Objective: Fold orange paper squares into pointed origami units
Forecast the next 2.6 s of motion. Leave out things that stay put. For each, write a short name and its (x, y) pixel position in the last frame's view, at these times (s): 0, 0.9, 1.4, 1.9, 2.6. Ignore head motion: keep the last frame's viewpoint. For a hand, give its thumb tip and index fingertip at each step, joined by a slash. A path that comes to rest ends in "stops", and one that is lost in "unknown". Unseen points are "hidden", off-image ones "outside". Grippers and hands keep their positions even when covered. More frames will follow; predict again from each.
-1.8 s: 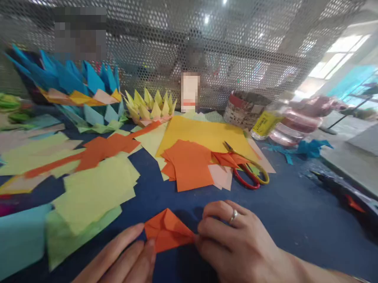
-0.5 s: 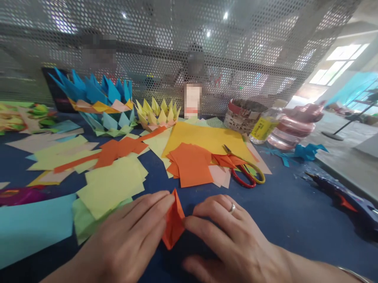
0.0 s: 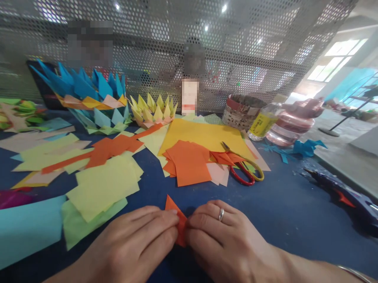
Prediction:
orange folded origami unit: (178, 222) (177, 227) (178, 232) stops
right hand: (191, 231)/(191, 250) (184, 239)/(191, 255) (182, 241)/(194, 258) (184, 239)/(192, 252) (185, 238)/(188, 237)

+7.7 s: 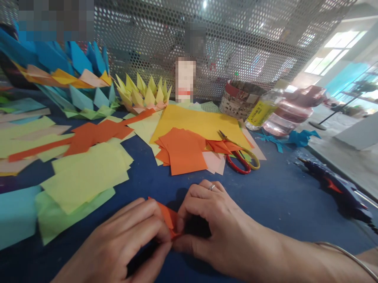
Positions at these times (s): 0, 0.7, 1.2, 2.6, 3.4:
orange folded origami unit: (169, 218) (169, 218) (169, 219) (172, 228) (177, 220)
left hand: (171, 238)/(163, 248) (161, 227)/(163, 246) (163, 226)/(164, 239) (157, 213)/(157, 226) (121, 263)/(171, 243)
right hand: (171, 246)/(183, 235) (174, 242)/(183, 235) (171, 253)/(183, 236) (173, 213)/(179, 211) (186, 214)/(175, 219)

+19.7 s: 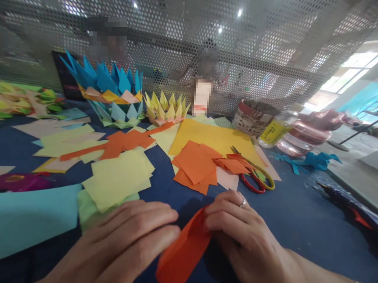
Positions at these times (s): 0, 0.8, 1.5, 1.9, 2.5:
left hand: (140, 249)/(171, 233) (170, 262)/(185, 261) (170, 273)/(177, 275) unknown
right hand: (217, 219)/(207, 235) (211, 227)/(201, 245) (206, 246)/(198, 271) outside (185, 258)/(199, 259)

